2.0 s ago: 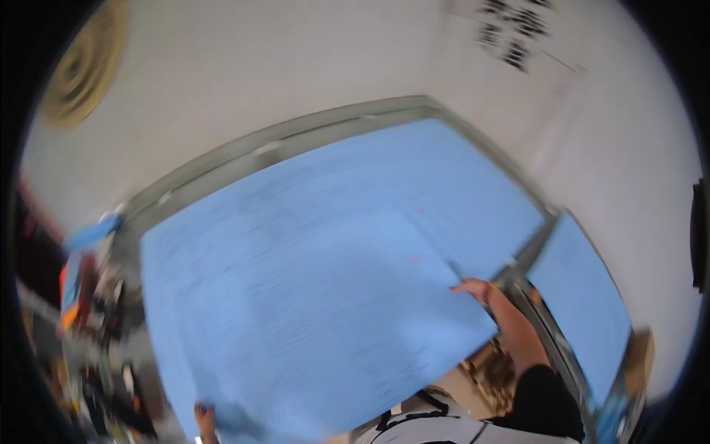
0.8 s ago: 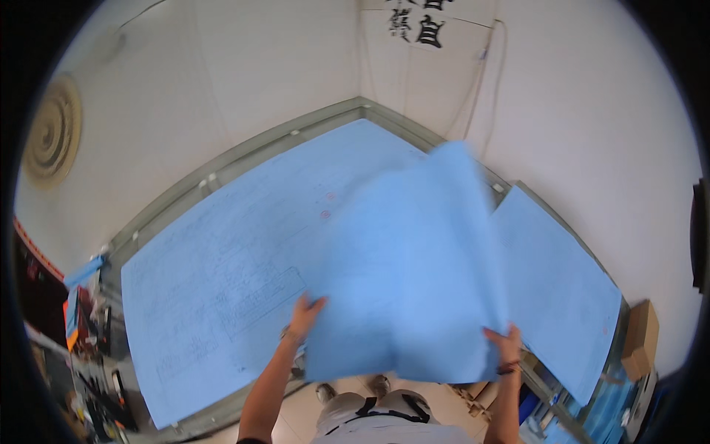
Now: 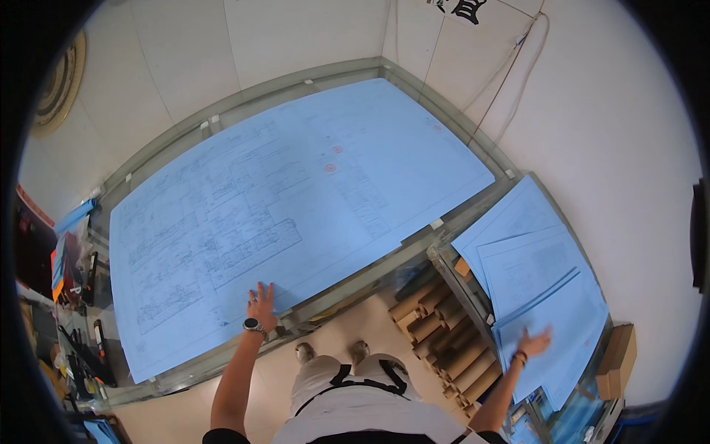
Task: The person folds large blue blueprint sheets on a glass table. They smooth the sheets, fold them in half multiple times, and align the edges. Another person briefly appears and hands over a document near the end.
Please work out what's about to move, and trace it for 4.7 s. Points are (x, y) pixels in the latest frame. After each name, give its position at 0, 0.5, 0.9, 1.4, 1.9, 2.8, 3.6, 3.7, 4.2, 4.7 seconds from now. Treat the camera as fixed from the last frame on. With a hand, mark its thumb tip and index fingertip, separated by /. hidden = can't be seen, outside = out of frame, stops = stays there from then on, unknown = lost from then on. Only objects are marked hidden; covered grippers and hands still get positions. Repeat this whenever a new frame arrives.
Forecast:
blue floor-plan blueprint sheets: (238, 228) (238, 228) (214, 227) (210, 229) (201, 224) (201, 231) (213, 226) (214, 224) (199, 245) (196, 250)
left hand: (269, 318)/(267, 286) (271, 316)/(267, 291) (264, 303)/(260, 289) (226, 258)/(226, 257) (246, 284)/(249, 276) (250, 296)/(258, 287) (217, 332)/(214, 308) (197, 340)/(174, 327) (179, 364)/(181, 364) (195, 366)/(193, 369)
right hand: (520, 329)/(545, 325) (357, 246)/(381, 237) (345, 233)/(356, 234) (362, 256)/(399, 239) (363, 220)/(359, 224) (361, 221)/(357, 224) (333, 249)/(330, 251) (332, 249)/(331, 249) (359, 251)/(362, 249) (415, 228)/(422, 219)

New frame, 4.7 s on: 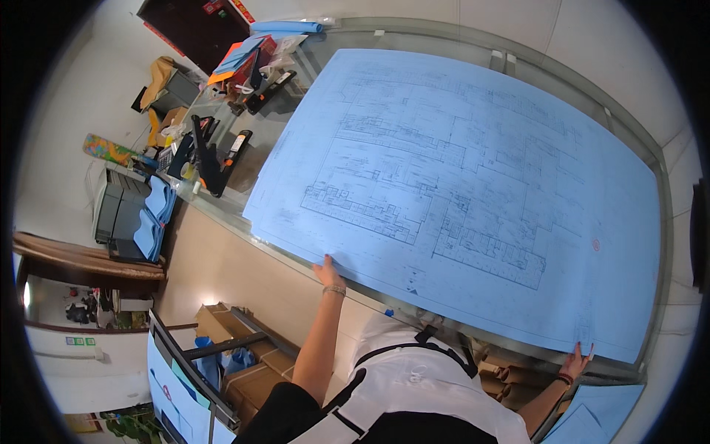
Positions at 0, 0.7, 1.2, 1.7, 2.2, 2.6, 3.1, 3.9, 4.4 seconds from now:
blue floor-plan blueprint sheets: (444, 183) (439, 174) (502, 119) (516, 104) (510, 103) (510, 104) (509, 104) (501, 101) (497, 143)
left hand: (327, 254)/(322, 253) (294, 233)/(286, 232) (349, 160)/(338, 164) (365, 140)/(360, 140) (312, 129)/(307, 123) (307, 126)/(307, 123) (309, 126)/(308, 125) (331, 131)/(331, 129) (374, 200)/(370, 197)
right hand: (580, 344)/(589, 342) (574, 348)/(573, 344) (584, 277)/(586, 276) (591, 228)/(597, 234) (621, 251)/(624, 251) (618, 248)/(619, 247) (624, 245)/(626, 245) (597, 211)/(600, 210) (513, 199)/(505, 172)

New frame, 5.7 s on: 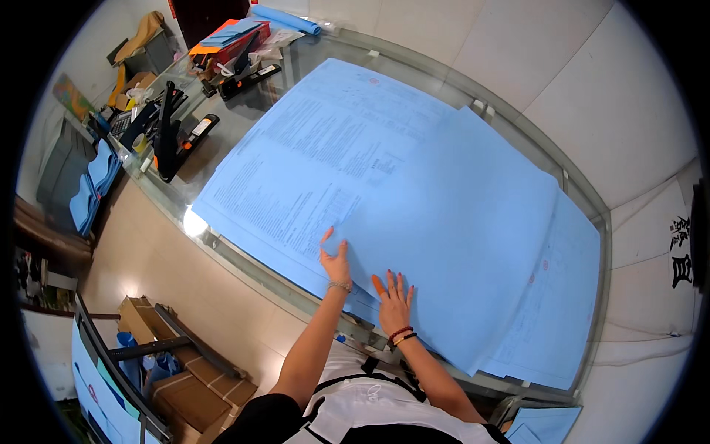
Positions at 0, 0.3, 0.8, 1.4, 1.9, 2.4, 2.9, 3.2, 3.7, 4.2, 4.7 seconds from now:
blue floor-plan blueprint sheets: (455, 233) (456, 234) (437, 221) (432, 214) (437, 214) (432, 220) (442, 223) (436, 219) (435, 225) (441, 237) (443, 244)
left hand: (346, 241)/(332, 229) (345, 242)/(334, 230) (321, 203)/(314, 191) (340, 210)/(329, 185) (418, 285)/(425, 261) stops
right hand: (388, 299)/(376, 277) (386, 300)/(374, 278) (404, 279)/(415, 258) (454, 320)/(461, 301) (485, 287)/(487, 272) (517, 230)/(521, 221) (451, 286)/(472, 268) (460, 296)/(482, 293) (444, 312)/(449, 308) (397, 311)/(405, 304) (472, 346)/(485, 333)

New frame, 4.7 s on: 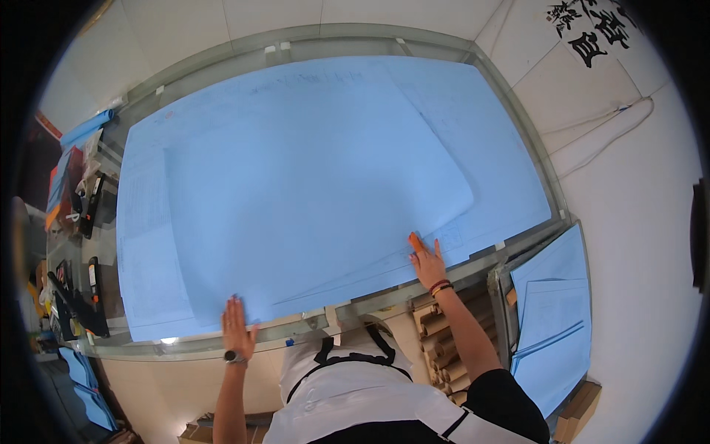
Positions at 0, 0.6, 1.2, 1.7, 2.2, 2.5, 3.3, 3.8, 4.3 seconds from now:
blue floor-plan blueprint sheets: (311, 194) (316, 202) (301, 193) (308, 203) (309, 199) (309, 215) (345, 216) (309, 217) (309, 217)
flat wooden creasing stick: (511, 297) (511, 297) (511, 297) (511, 297) (511, 297) (511, 297) (511, 297) (506, 295) (465, 237)
left hand: (257, 324)/(238, 300) (224, 329)/(202, 318) (199, 322)/(180, 315) (197, 324)/(189, 317) (186, 265)/(183, 258) (232, 308)/(235, 302) (252, 288)/(233, 266) stops
right hand: (411, 256)/(414, 236) (460, 223)/(467, 208) (465, 214)/(470, 206) (474, 242)/(479, 227) (353, 269)/(355, 245) (399, 227)/(374, 226) (426, 257)/(440, 246) (500, 297)/(513, 304) (465, 270)/(458, 260)

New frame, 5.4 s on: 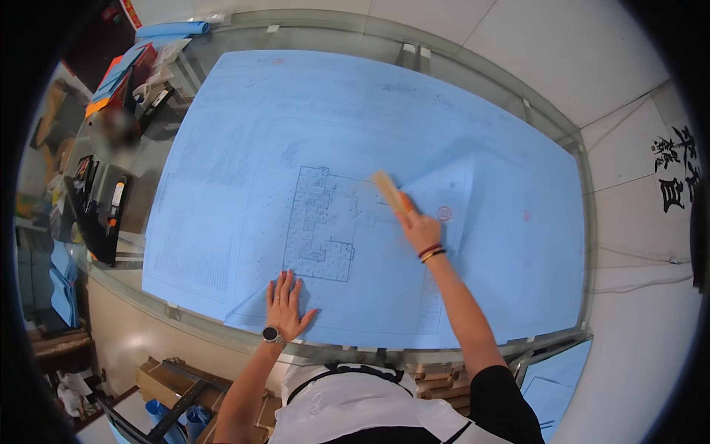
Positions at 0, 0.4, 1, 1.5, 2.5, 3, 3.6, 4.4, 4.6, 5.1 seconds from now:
blue floor-plan blueprint sheets: (383, 244) (383, 244) (383, 244) (383, 244) (394, 242) (359, 227) (254, 194) (242, 184) stops
flat wooden creasing stick: (392, 196) (472, 160) (302, 248) (240, 368) (524, 365) (528, 371) stops
left hand: (313, 310)/(296, 281) (313, 312)/(296, 282) (353, 263)/(332, 237) (370, 268)/(345, 237) (303, 320)/(310, 307) (233, 314)/(230, 308) (266, 289)/(264, 286) (308, 238)/(318, 210) (318, 237)/(324, 216) (316, 237)/(314, 232)
right hand: (396, 213)/(405, 209) (460, 167)/(476, 156) (322, 281)/(320, 269) (259, 365)/(250, 353) (516, 372)/(524, 372) (417, 341)/(405, 328) (336, 264)/(339, 249) (337, 302)/(341, 286) (334, 302)/(337, 287) (311, 311)/(309, 285)

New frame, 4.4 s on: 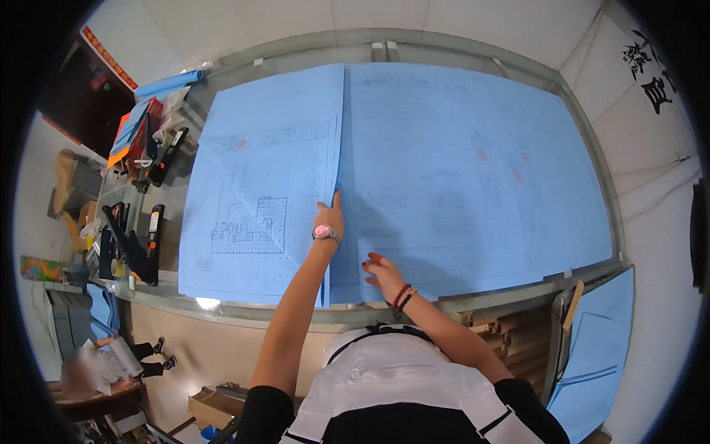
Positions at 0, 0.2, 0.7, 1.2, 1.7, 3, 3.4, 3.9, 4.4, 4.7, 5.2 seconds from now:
blue floor-plan blueprint sheets: (266, 189) (272, 189) (270, 187) (329, 236) (349, 198) (385, 204) (410, 205) (420, 209) (399, 207) stops
left hand: (330, 215)/(334, 190) (339, 213)/(340, 194) (337, 211)/(335, 208) (333, 344)/(347, 332) (323, 289)/(330, 282) (238, 296)/(240, 285) (248, 268)/(240, 254) (241, 263)/(235, 253) (244, 263)/(246, 254) stops
right hand: (366, 264)/(369, 253) (363, 264)/(365, 254) (341, 269)/(338, 253) (429, 204)/(427, 206) (476, 230)/(471, 229) (532, 249)/(536, 244) (530, 251)/(531, 249) (528, 259)/(530, 255) (571, 341)/(578, 344) (550, 429)/(540, 443) (547, 431)/(542, 432)

